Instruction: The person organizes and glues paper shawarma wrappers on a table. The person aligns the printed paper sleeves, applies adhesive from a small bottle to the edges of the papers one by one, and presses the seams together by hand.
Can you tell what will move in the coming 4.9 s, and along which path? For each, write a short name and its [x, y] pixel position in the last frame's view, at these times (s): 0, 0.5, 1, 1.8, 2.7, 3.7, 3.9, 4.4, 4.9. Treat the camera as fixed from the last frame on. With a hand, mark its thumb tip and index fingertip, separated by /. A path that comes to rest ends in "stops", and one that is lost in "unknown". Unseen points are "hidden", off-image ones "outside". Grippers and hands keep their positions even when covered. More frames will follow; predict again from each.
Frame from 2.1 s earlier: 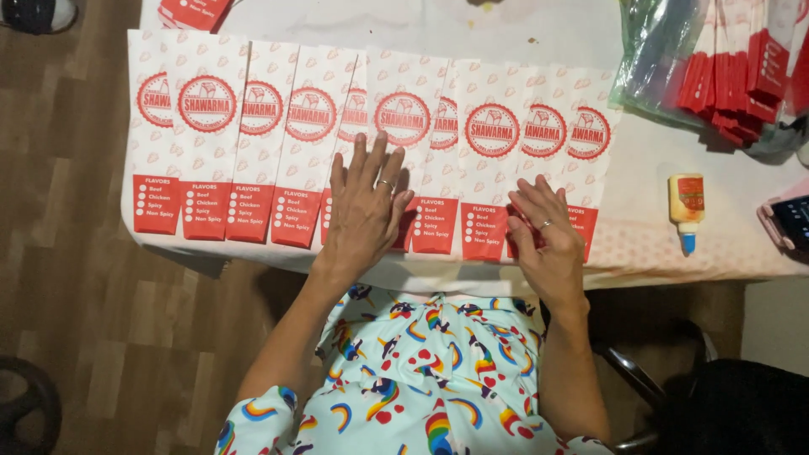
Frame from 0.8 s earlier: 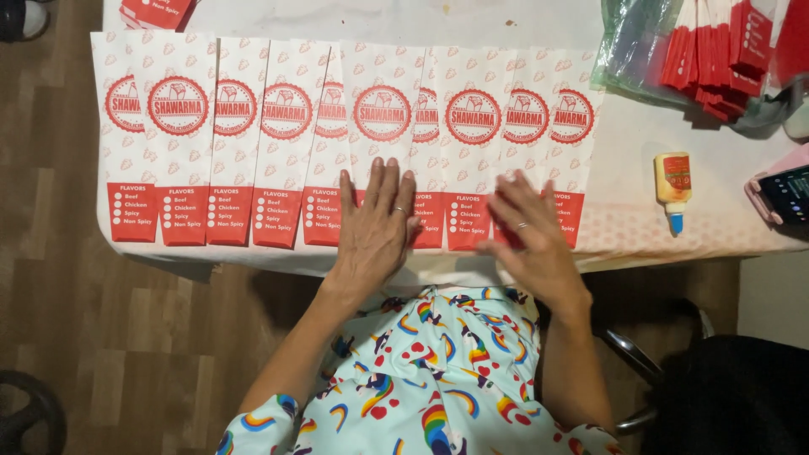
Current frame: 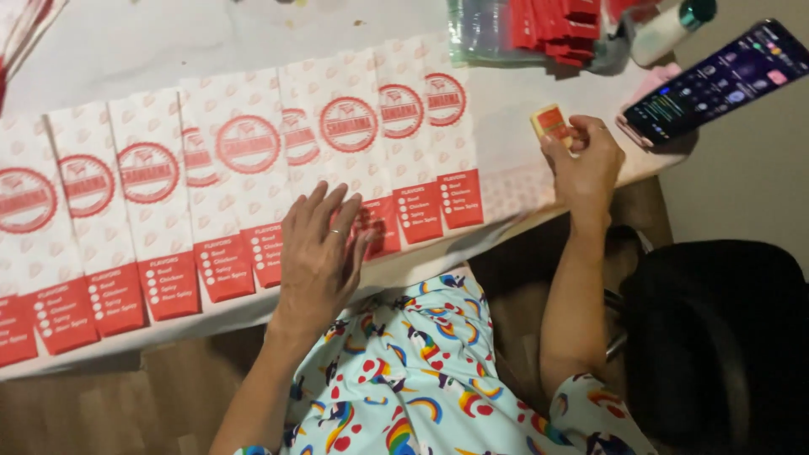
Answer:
yellow glue bottle with blue tip: [555, 133] [566, 165] [519, 209] [514, 212] [525, 214] [504, 216] [517, 209] [520, 222] [494, 246]
left hand: [375, 233]/[361, 197] [462, 210]/[465, 202] [464, 229]/[462, 208] [456, 236]/[461, 206] [462, 219]/[462, 207] [420, 227]/[421, 224] [424, 225]/[424, 222] [434, 218]/[449, 208] [438, 216]/[452, 208]
right hand: [545, 143]/[570, 122] [569, 164]/[585, 153] [516, 216]/[536, 197] [513, 222]/[531, 203] [526, 219]/[544, 207] [508, 218]/[523, 211] [529, 211]/[541, 203] [514, 226]/[546, 211] [487, 259]/[516, 249]

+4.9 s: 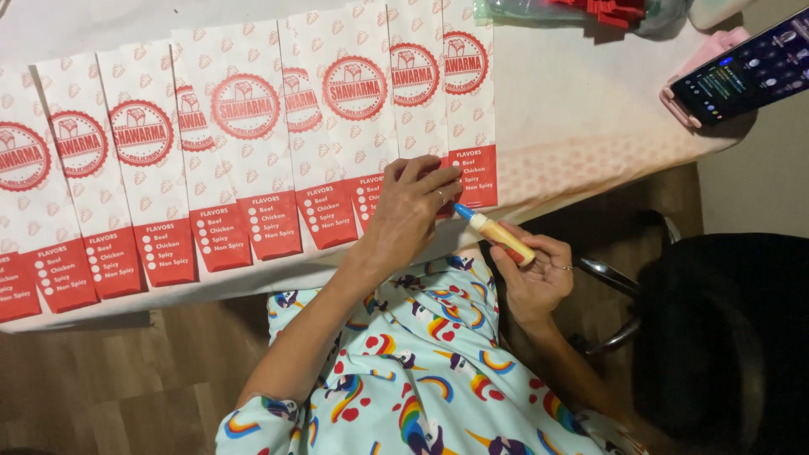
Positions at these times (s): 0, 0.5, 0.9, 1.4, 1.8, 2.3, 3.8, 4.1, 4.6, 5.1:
yellow glue bottle with blue tip: [501, 236] [509, 237] [528, 241] [532, 224] [489, 213] [465, 218] [445, 220] [409, 231] [444, 223] [418, 226]
left hand: [444, 198]/[460, 190] [441, 200]/[459, 190] [440, 202]/[458, 190] [414, 205]/[418, 207] [416, 224]/[416, 210] [417, 232]/[415, 211] [371, 233]/[371, 221] [372, 248]/[369, 219] [372, 230]/[369, 218] [354, 225]/[369, 220]
right hand: [494, 247]/[527, 239] [498, 244]/[529, 240] [514, 243]/[548, 240] [536, 230]/[561, 211] [482, 217]/[501, 194] [463, 223]/[476, 197] [439, 226]/[457, 201] [407, 237]/[417, 211] [443, 229]/[456, 204] [421, 233]/[433, 204]

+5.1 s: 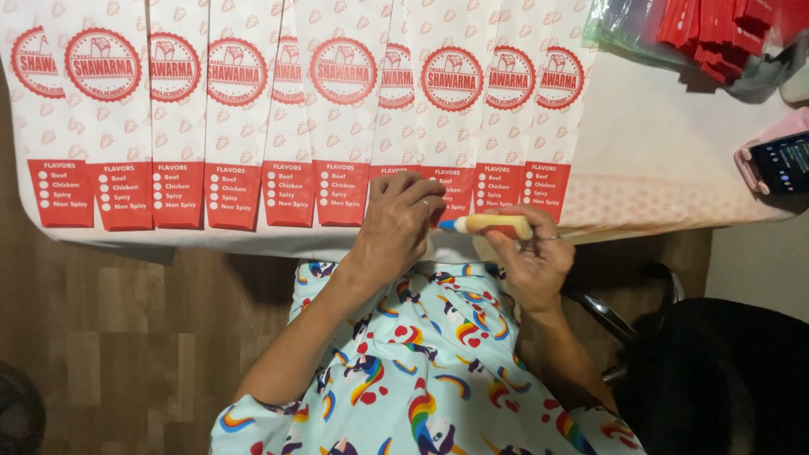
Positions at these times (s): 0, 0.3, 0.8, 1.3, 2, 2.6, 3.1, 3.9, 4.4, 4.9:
yellow glue bottle with blue tip: [493, 225] [528, 227] [451, 224] [468, 218] [453, 220] [403, 217] [356, 217] [354, 215] [380, 213] [301, 214]
left hand: [428, 210]/[445, 209] [413, 204]/[426, 201] [393, 238]/[396, 210] [397, 230]/[396, 211] [381, 214]/[398, 211] [334, 232]/[335, 210] [336, 236]/[332, 210] [313, 208]/[333, 208] [276, 207]/[280, 204] [284, 238]/[276, 210]
right hand: [495, 232]/[514, 207] [528, 230]/[549, 210] [446, 229]/[461, 205] [470, 220]/[485, 197] [448, 223]/[464, 202] [401, 223]/[413, 197] [359, 224]/[362, 199] [357, 222]/[363, 197] [380, 218]/[394, 192] [304, 220]/[308, 194]

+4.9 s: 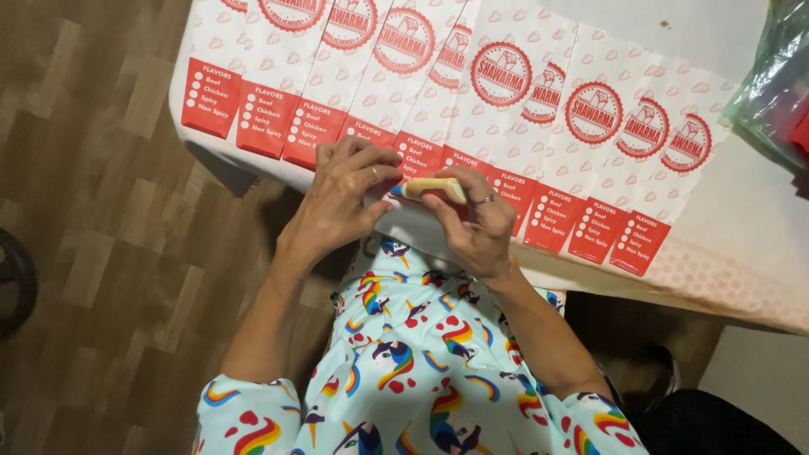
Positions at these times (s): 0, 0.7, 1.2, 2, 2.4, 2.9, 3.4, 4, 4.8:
yellow glue bottle with blue tip: [432, 190] [450, 197] [471, 202] [368, 167] [411, 176] [368, 168] [405, 169] [309, 147] [319, 147]
left hand: [393, 207]/[400, 178] [401, 186]/[401, 178] [380, 169]/[395, 170] [342, 194]/[345, 162] [348, 179]/[348, 158] [325, 165]/[349, 160] [291, 144]/[289, 141] [293, 180]/[289, 147] [284, 149]/[291, 146]
right hand: [432, 196]/[448, 174] [450, 203]/[464, 181] [475, 205]/[490, 184] [366, 174]/[376, 149] [416, 183]/[424, 158] [366, 174]/[375, 150] [406, 175]/[419, 151] [309, 151]/[313, 125] [318, 153]/[324, 128]

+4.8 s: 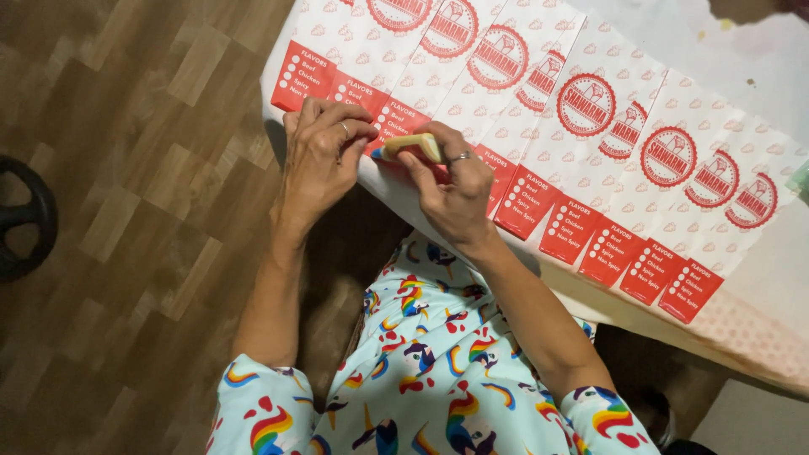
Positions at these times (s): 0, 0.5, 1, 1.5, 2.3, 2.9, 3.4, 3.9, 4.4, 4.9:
yellow glue bottle with blue tip: [412, 148] [451, 156] [368, 129] [380, 133] [361, 123] [335, 102] [280, 79] [322, 90] [282, 83] [366, 106]
left hand: [368, 143]/[376, 141] [340, 110]/[344, 107] [327, 142]/[333, 120] [334, 138]/[332, 119] [303, 120]/[334, 121] [283, 102]/[290, 87] [272, 122]/[287, 84] [285, 106]/[289, 86] [257, 97]/[287, 83] [263, 98]/[294, 93]
right hand: [408, 153]/[422, 130] [447, 160]/[468, 140] [371, 135]/[384, 110] [383, 138]/[396, 115] [364, 128]/[375, 107] [342, 107]/[351, 89] [291, 88]/[295, 63] [330, 97]/[342, 71] [291, 91]/[299, 67] [368, 109]/[383, 88]

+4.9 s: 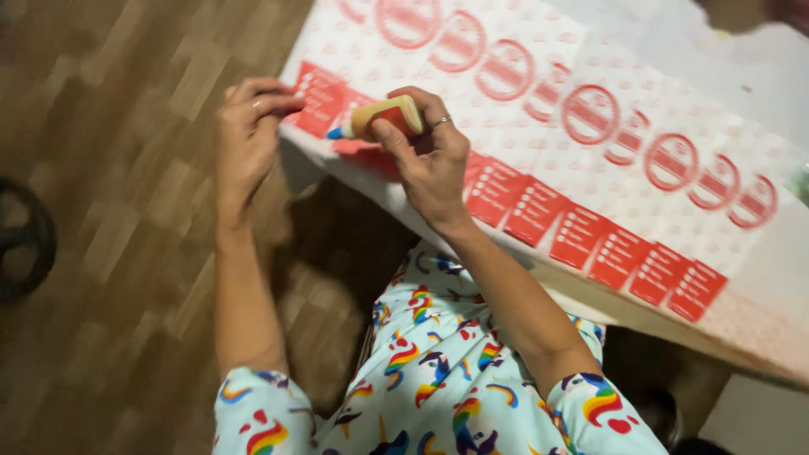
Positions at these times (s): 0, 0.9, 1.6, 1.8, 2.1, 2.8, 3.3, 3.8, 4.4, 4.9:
yellow glue bottle with blue tip: [383, 120] [719, 238] [802, 308] stops
left hand: [272, 110]/[303, 105] [469, 211]/[464, 219] [677, 303]/[694, 296] [671, 300]/[681, 292] [679, 309]/[674, 301] [671, 296]/[661, 297] [657, 295]/[671, 292] [668, 300]/[674, 292] [678, 306]/[695, 297] [624, 281]/[638, 276]
right hand: [380, 122]/[395, 102] [733, 231]/[757, 218] [702, 313]/[709, 302] [711, 316]/[713, 309] [722, 321]/[717, 313] [703, 310]/[710, 314] [721, 305]/[735, 305] [724, 307]/[737, 306] [728, 312]/[742, 306] [666, 297]/[669, 287]

